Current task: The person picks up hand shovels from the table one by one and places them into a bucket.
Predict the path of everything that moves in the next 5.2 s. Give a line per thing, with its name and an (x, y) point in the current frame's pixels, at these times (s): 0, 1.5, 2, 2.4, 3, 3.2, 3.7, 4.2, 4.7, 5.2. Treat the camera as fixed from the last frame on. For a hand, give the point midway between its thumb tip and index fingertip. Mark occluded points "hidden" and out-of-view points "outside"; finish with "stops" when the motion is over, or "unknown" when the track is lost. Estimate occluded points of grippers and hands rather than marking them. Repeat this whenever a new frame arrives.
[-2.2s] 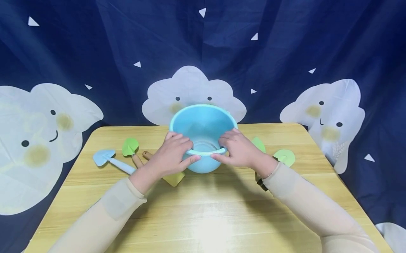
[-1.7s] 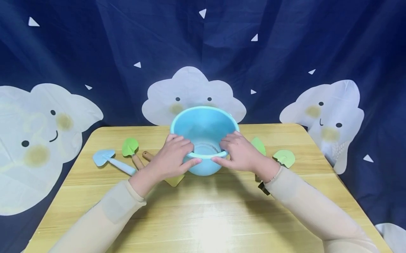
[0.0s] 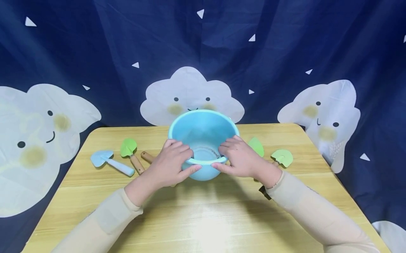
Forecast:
left hand: (193, 166) (192, 160) (187, 153) (181, 146) (164, 142) (160, 141) (154, 141) (155, 147) (154, 153) (155, 158)

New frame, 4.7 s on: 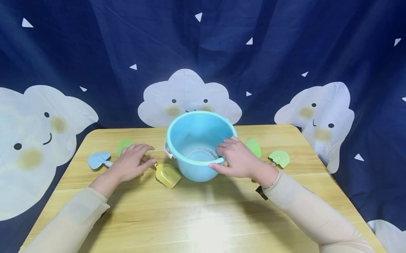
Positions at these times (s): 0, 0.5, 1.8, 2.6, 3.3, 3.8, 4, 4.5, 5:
left hand: (153, 155) (153, 160) (152, 164) (151, 163) (151, 163) (149, 163) (147, 164) (144, 165) (143, 162)

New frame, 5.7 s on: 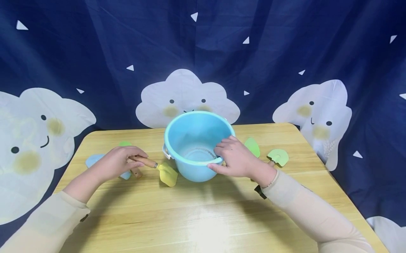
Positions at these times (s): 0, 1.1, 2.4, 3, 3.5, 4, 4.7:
yellow shovel with wooden handle: (157, 167) (157, 165) (153, 157) (148, 151) (145, 142) (144, 133) (142, 124)
left hand: (143, 162) (145, 159) (143, 151) (137, 144) (132, 134) (131, 125) (128, 116)

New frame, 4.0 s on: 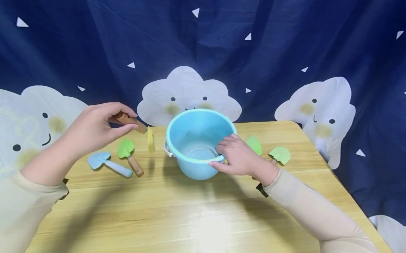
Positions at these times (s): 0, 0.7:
yellow shovel with wooden handle: (145, 131) (144, 122)
left hand: (132, 123) (129, 114)

